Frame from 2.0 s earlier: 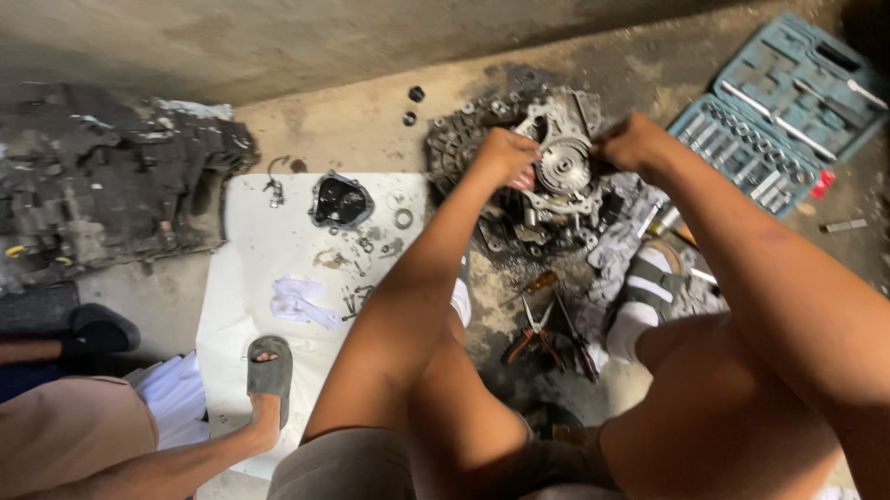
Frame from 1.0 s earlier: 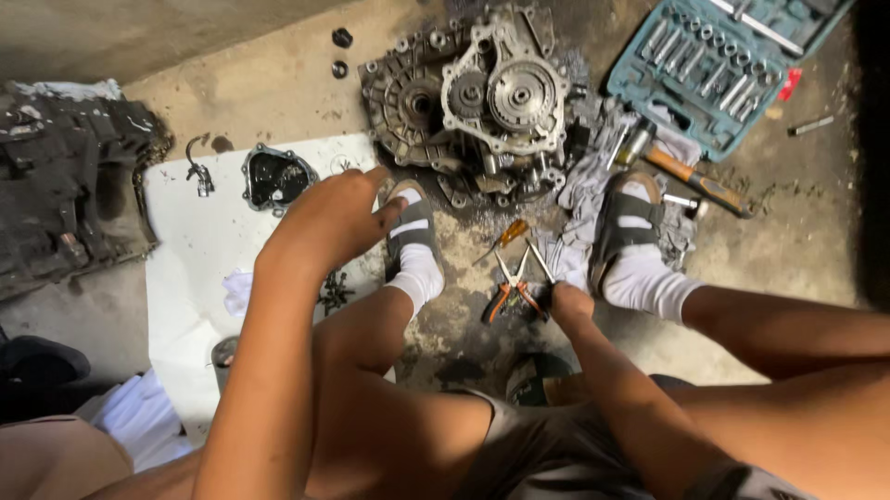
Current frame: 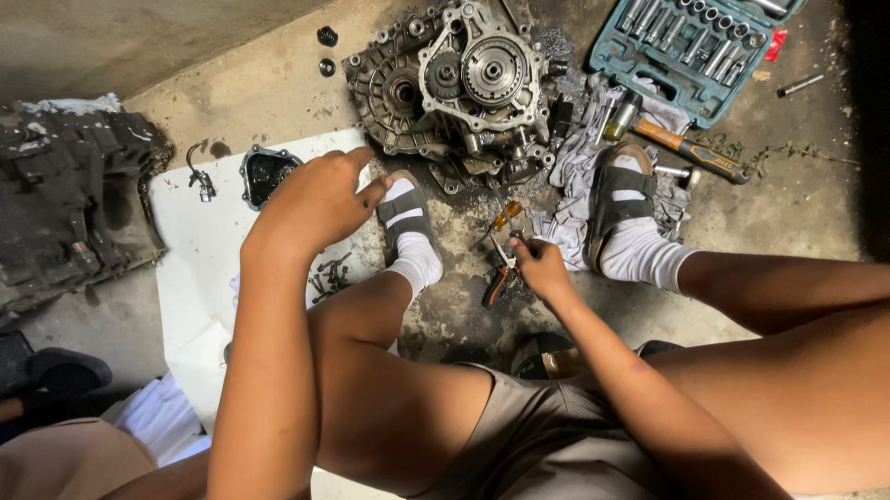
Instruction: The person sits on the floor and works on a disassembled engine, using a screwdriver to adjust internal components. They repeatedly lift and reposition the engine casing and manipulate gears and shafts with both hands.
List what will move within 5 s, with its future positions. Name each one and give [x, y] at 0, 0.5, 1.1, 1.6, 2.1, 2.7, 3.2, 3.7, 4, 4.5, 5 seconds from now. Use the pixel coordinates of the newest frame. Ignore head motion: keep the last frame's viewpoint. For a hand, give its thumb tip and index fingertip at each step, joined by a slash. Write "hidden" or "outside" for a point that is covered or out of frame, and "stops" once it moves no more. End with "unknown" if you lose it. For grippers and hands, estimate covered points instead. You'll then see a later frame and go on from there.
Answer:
black-handled screwdriver: [519, 244] [514, 242] [511, 223] [514, 220] [508, 220] [512, 223] [511, 216] stops
left hand: [385, 187]/[364, 171] [385, 189]/[367, 163] [380, 205]/[366, 184] [382, 205]/[366, 183] [388, 210]/[379, 185] [389, 197]/[381, 177] [385, 203]/[375, 180] [383, 204]/[375, 180] [388, 181]/[381, 156] [391, 172]/[381, 164] [383, 180]/[382, 170]
right hand: [514, 242]/[520, 260] [513, 225]/[509, 243] [511, 229]/[513, 248] [509, 228]/[520, 237] [505, 223]/[516, 233] [508, 231]/[520, 245] [508, 224]/[520, 236] [504, 220]/[515, 235] [498, 217]/[509, 230] [508, 215]/[520, 231] [502, 212]/[514, 225]

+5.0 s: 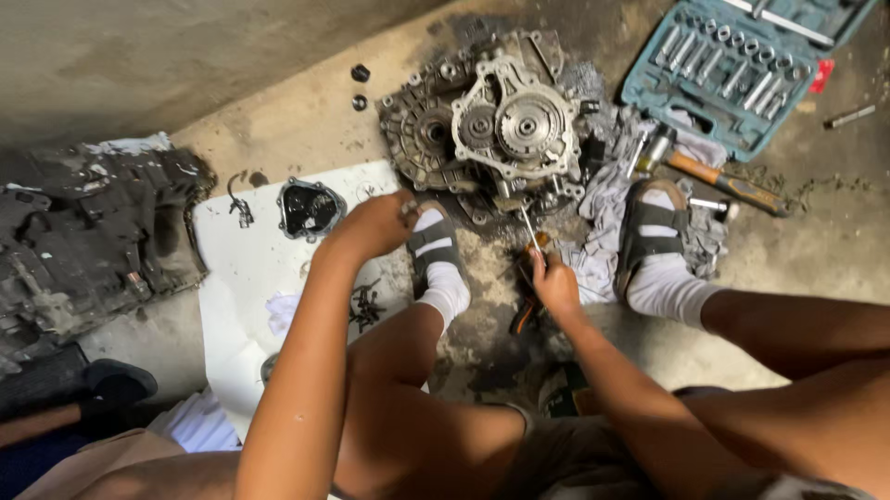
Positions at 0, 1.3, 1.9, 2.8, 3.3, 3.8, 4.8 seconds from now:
metal engine casing with gears: [488, 128] [488, 128] [488, 128] [490, 141] [499, 157] [501, 154] [479, 98]
black-handled screwdriver: [537, 249] [539, 244] [591, 303] [593, 295] stops
left hand: [415, 221]/[413, 209] [413, 206]/[403, 198] [408, 197]/[394, 184] [396, 170]/[393, 172] [403, 194]/[407, 217] [402, 192]/[412, 215] [530, 162]/[506, 138]
right hand: [531, 244]/[542, 256] [533, 245]/[545, 258] [591, 237]/[604, 240] [570, 83]/[569, 87] [555, 48]/[570, 62] [565, 45]/[573, 71] [564, 163]/[572, 128]

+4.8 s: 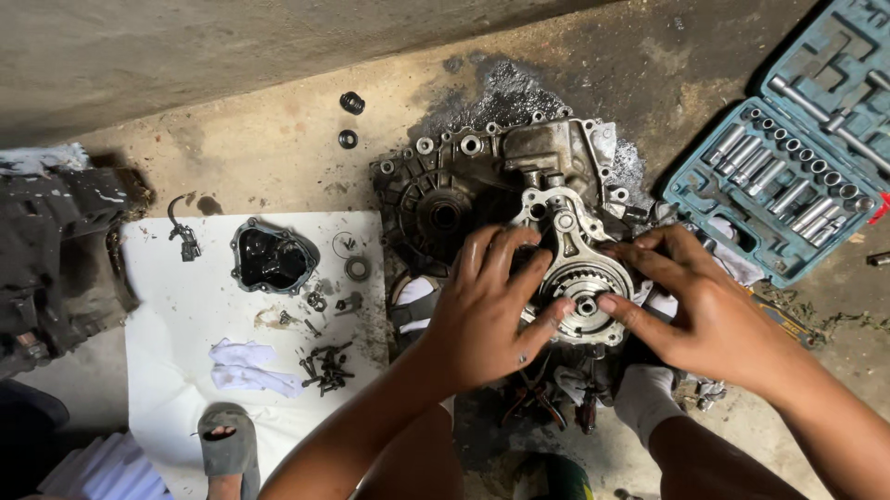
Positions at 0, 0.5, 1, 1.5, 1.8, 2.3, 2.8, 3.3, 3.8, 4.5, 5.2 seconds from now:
metal engine casing with gears: [517, 236] [514, 234] [514, 234] [515, 231] [522, 229] [526, 227] [520, 225] [525, 217] [528, 218] [524, 219] [517, 220]
left hand: [564, 306]/[534, 258] [566, 289]/[545, 255] [563, 287]/[543, 256] [556, 284]/[540, 263] [541, 291]/[532, 271] [539, 293]/[534, 267] [538, 301]/[530, 277] [543, 182]/[567, 210] [567, 180]/[556, 229] [584, 166]/[560, 222] [618, 166]/[594, 218]
right hand: [604, 311]/[613, 253] [591, 295]/[613, 245] [592, 295]/[611, 258] [595, 294]/[604, 265] [584, 301]/[591, 263] [578, 307]/[579, 263] [588, 313]/[585, 264] [583, 312]/[582, 263] [581, 315]/[579, 270] [584, 306]/[580, 281] [593, 305]/[597, 273]

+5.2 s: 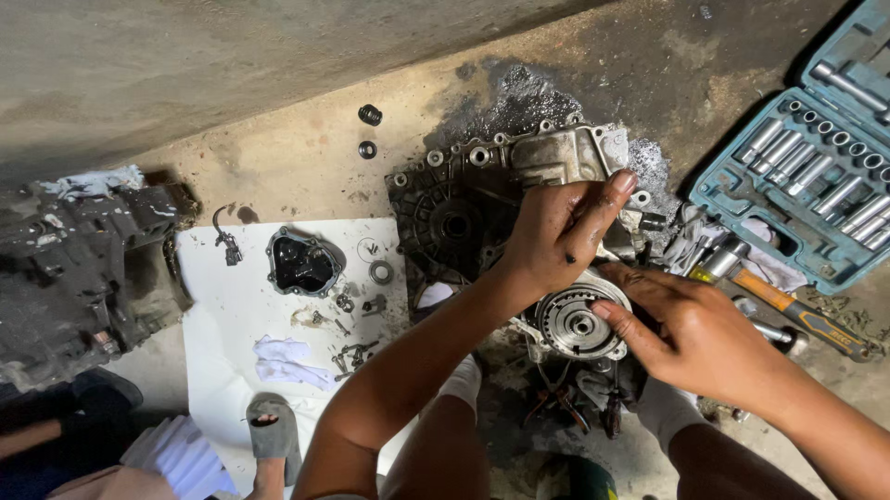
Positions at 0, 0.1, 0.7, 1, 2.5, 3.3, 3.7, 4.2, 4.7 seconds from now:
left hand: [624, 181]/[604, 232] [626, 183]/[600, 235] [563, 347]/[533, 359] [573, 343]/[547, 362] [580, 348]/[562, 379] [573, 341]/[553, 359] [573, 340]/[553, 362] [569, 341]/[555, 328] [571, 354]/[548, 309]
right hand: [604, 320]/[611, 285] [605, 316]/[617, 290] [617, 323]/[631, 291] [619, 316]/[617, 273] [629, 331]/[620, 272] [627, 331]/[622, 270] [628, 335]/[622, 278] [630, 337]/[623, 278] [638, 339]/[630, 280]

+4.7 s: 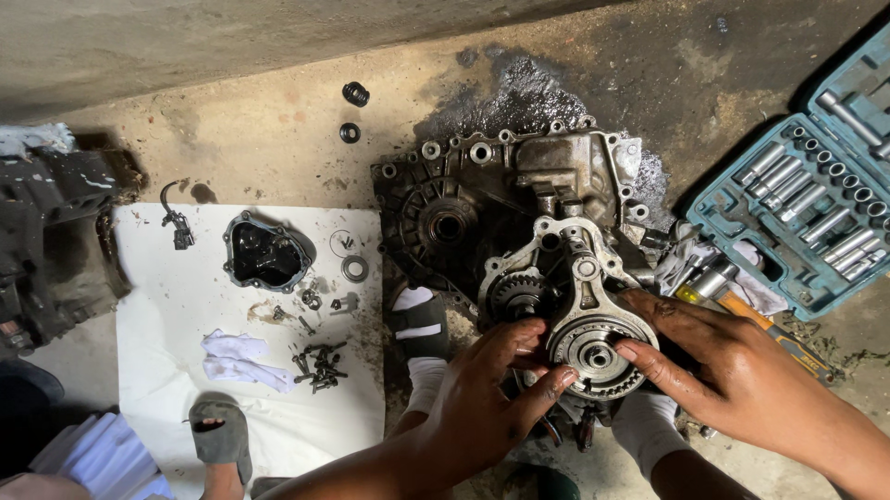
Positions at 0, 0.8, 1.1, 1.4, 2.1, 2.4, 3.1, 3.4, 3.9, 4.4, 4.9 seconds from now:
left hand: [567, 378]/[543, 326] [567, 381]/[547, 350] [567, 383]/[550, 373] [569, 382]/[556, 393] [568, 369]/[578, 393] [560, 376]/[539, 393] [563, 367]/[557, 388] [560, 370]/[548, 390] [555, 367]/[532, 381] [562, 366]/[548, 377] [565, 367]/[550, 375]

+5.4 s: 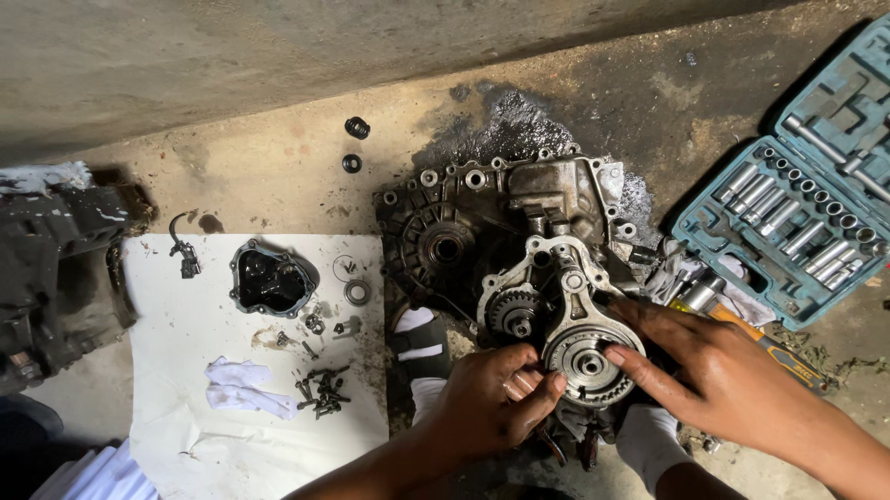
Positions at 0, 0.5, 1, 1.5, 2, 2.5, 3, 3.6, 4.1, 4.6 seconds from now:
metal engine casing with gears: [513, 271] [509, 268] [508, 260] [509, 259] [508, 256] [513, 268] [514, 247] [511, 254] [508, 240] [509, 240]
left hand: [562, 382]/[539, 396] [565, 335]/[534, 342] [569, 312]/[546, 323] [571, 320]/[568, 325] [564, 311]/[561, 312] [502, 280]/[462, 261] [542, 253]/[524, 141] [549, 218]/[553, 173] [536, 175]/[539, 162] [522, 182]/[526, 169]
right hand: [611, 366]/[610, 304] [592, 314]/[608, 289] [593, 291]/[618, 280] [614, 295]/[629, 271] [602, 289]/[624, 270] outside [681, 405]/[751, 384] [756, 407]/[784, 377] [706, 344]/[739, 323] [670, 263]/[676, 247]

